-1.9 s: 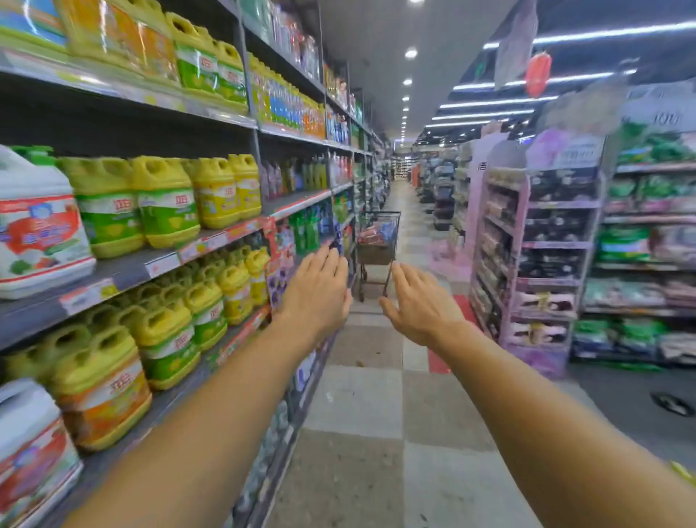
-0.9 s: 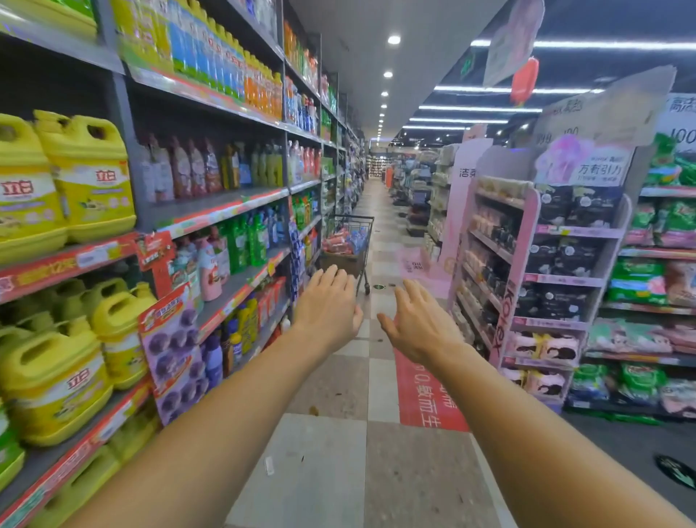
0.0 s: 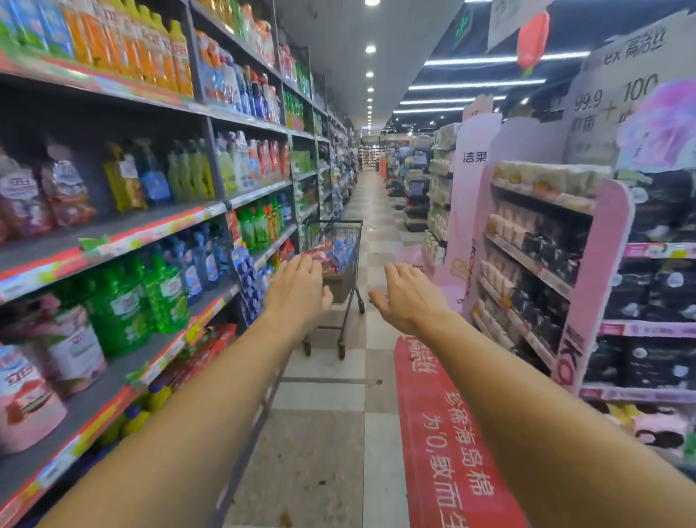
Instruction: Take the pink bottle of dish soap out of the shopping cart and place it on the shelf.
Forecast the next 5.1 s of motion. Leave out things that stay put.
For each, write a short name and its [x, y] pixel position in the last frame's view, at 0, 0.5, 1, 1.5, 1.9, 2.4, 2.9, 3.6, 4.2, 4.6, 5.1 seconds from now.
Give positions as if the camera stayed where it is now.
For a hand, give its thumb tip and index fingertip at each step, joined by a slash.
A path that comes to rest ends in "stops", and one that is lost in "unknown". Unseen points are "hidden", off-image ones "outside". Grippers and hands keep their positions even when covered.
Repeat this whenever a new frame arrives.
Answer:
pink pomegranate dish soap pump bottle: hidden hidden hidden hidden [320, 255] [320, 255] [314, 257] [313, 261] [308, 256] [299, 252] [293, 254]
pink pomegranate dish soap pump bottle: hidden hidden hidden hidden hidden hidden [319, 253] [315, 258] [314, 247] [303, 245] [282, 254]
left hand: [327, 284]/[316, 272] [323, 241]/[316, 229] [334, 226]/[329, 220] [338, 214]/[334, 208] [321, 220]/[318, 216] [317, 241]/[312, 239] [315, 250]/[308, 255] [316, 254]/[312, 257] [311, 250]/[303, 251] [305, 249]/[294, 246] [295, 251]/[287, 248]
right hand: [373, 290]/[389, 279] [334, 243]/[344, 239] [350, 226]/[357, 221] [346, 218]/[352, 216] [337, 224]/[342, 223] [326, 236]/[329, 236] [318, 251]/[319, 252] [317, 257]/[315, 257] [318, 249]/[313, 246] [310, 247]/[300, 243] [295, 256]/[276, 252]

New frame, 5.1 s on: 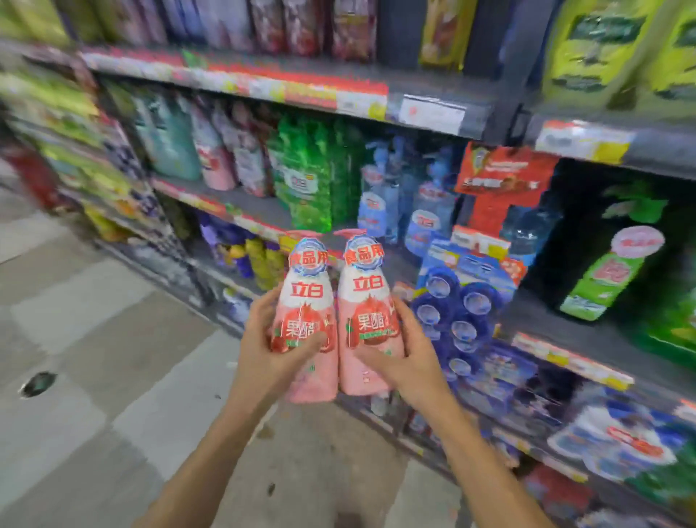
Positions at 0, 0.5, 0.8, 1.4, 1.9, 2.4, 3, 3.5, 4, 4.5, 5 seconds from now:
pink pomegranate dish soap pump bottle: [306, 324] [99, 176] [11, 102] outside outside outside outside outside outside outside outside
pink pomegranate dish soap pump bottle: [368, 317] [162, 173] [81, 109] [31, 20] outside outside [98, 3] [110, 6] [103, 4] stops
left hand: [330, 338]/[293, 292] [127, 189]/[77, 147] [43, 113]/outside outside outside [74, 8]/outside [85, 11]/outside [84, 11]/outside [82, 16]/outside [93, 23]/outside [110, 21]/outside
right hand: [352, 357]/[380, 300] [149, 196]/[176, 165] [70, 133]/[91, 103] [16, 41]/[40, 13] [58, 7]/outside [77, 19]/outside [88, 25]/[114, 7] [103, 31]/[119, 9] [94, 30]/outside stops

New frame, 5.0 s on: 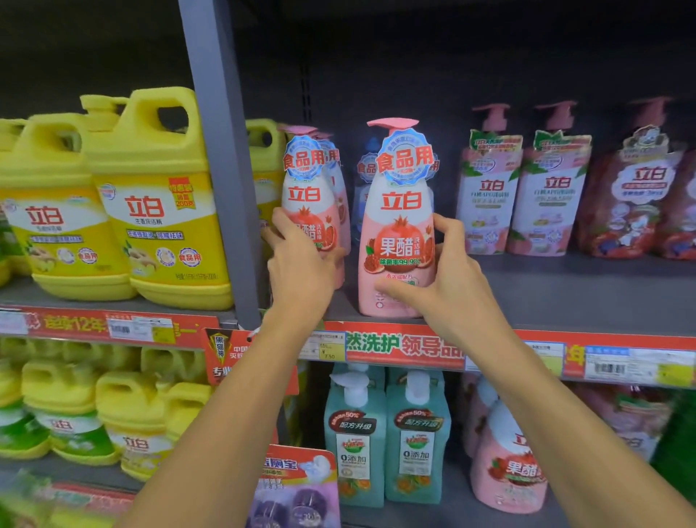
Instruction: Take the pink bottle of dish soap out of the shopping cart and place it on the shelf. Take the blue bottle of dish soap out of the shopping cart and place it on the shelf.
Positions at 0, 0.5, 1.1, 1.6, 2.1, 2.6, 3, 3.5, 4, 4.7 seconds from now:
pink pomegranate dish soap pump bottle: [398, 225] [396, 224] [398, 224] [348, 222] [309, 218] [299, 220] [298, 216] [298, 216] hidden hidden
left hand: [344, 247]/[284, 210] [341, 246]/[280, 205] [330, 337]/[299, 301] [331, 332]/[297, 286] [329, 335]/[296, 285] [328, 338]/[295, 288] [336, 337]/[300, 290] outside/[489, 458] unknown
right hand: [373, 287]/[419, 221] [376, 288]/[420, 225] [376, 288]/[422, 233] [340, 282]/[380, 220] [298, 275]/[340, 237] [309, 276]/[336, 256] [367, 331]/[383, 282] outside/[557, 497] unknown

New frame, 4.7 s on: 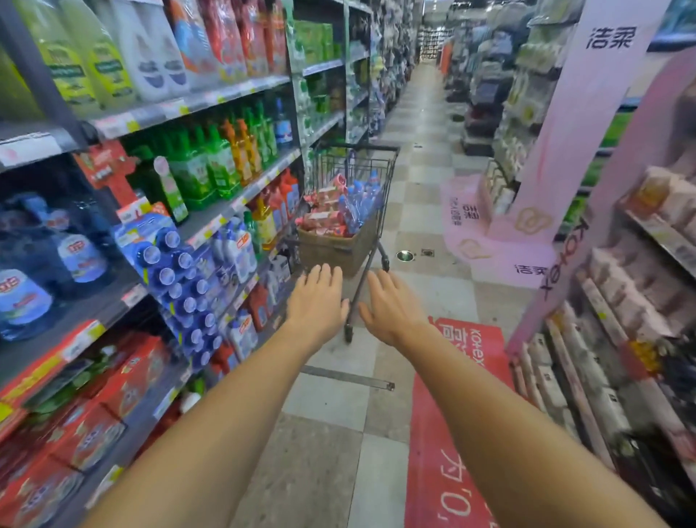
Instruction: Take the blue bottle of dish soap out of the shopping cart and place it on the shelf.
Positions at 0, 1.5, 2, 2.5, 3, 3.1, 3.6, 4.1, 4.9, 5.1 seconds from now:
blue dish soap bottle: hidden [346, 217] [346, 217] [347, 220] [347, 220] [346, 220] [345, 221] [333, 209] [279, 232] [253, 243]
blue dish soap bottle: hidden [355, 210] [355, 210] [354, 211] [352, 217] [352, 218] [353, 215] [336, 204] [269, 217] [241, 221]
left hand: [347, 296]/[335, 262] [360, 197]/[355, 197] [353, 205]/[343, 200] [350, 209]/[336, 208] [352, 209]/[335, 209] [352, 210]/[335, 209] [351, 210]/[337, 213] [337, 200]/[327, 200] [280, 216]/[262, 213] [256, 224]/[231, 223]
right hand: [358, 301]/[370, 273] [368, 201]/[370, 199] [357, 203]/[359, 205] [355, 205]/[357, 205] [356, 210]/[351, 209] [356, 212]/[351, 210] [356, 210]/[351, 207] [338, 198]/[335, 194] [274, 208]/[260, 200] [247, 215]/[234, 197]

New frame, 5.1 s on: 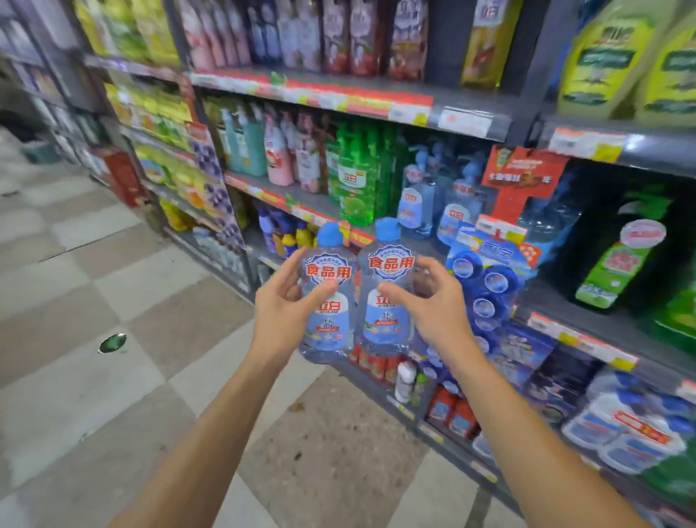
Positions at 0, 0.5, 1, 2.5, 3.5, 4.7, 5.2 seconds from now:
blue dish soap bottle: [327, 296] [231, 183] [187, 95] [202, 31] [200, 33] [239, 33] [246, 31]
blue dish soap bottle: [386, 290] [277, 183] [227, 99] [221, 35] stops
left hand: [332, 286]/[311, 249] [234, 171]/[220, 145] [187, 80]/[178, 62] [197, 17]/[202, 9] [208, 48]/[195, 32] [246, 48]/[234, 32] [249, 47]/[240, 32]
right hand: [380, 288]/[399, 262] [271, 178]/[282, 161] [220, 93]/[228, 81] [214, 27]/[219, 21] [208, 50]/[227, 35] [217, 55]/[226, 42] [215, 54]/[224, 42]

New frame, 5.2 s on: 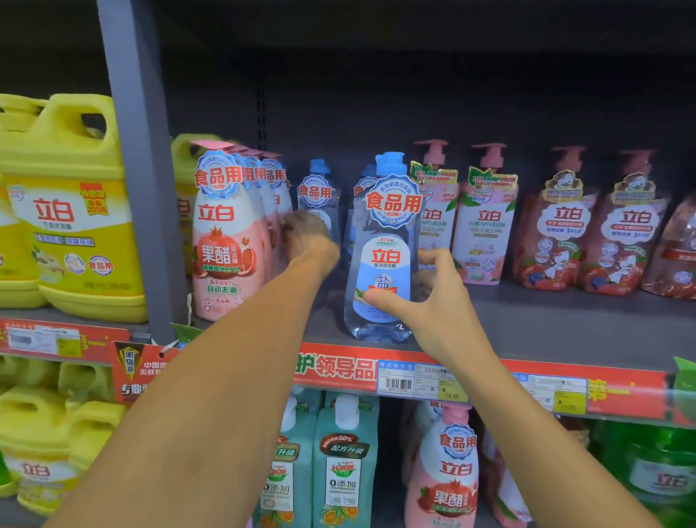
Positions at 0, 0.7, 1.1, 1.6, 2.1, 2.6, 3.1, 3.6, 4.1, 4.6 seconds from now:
blue dish soap bottle: [384, 250] [387, 252] [386, 251] [384, 247] [375, 236] [369, 226] [366, 224] [366, 222] [354, 223] [354, 223]
left hand: [322, 244]/[290, 215] [322, 239]/[291, 218] [326, 282]/[312, 269] [340, 322]/[308, 336] [349, 334]/[312, 330] [350, 333]/[312, 329] [350, 334]/[311, 330] [352, 339]/[315, 323] [351, 345]/[309, 335] [473, 436]/[457, 393]
right hand: [365, 295]/[404, 265] [365, 296]/[406, 268] [367, 298]/[402, 272] [355, 316]/[409, 293] [351, 291]/[399, 258] [360, 266]/[396, 240] [360, 262]/[391, 239] [357, 266]/[393, 242] [361, 306]/[398, 303] [500, 461]/[559, 404]

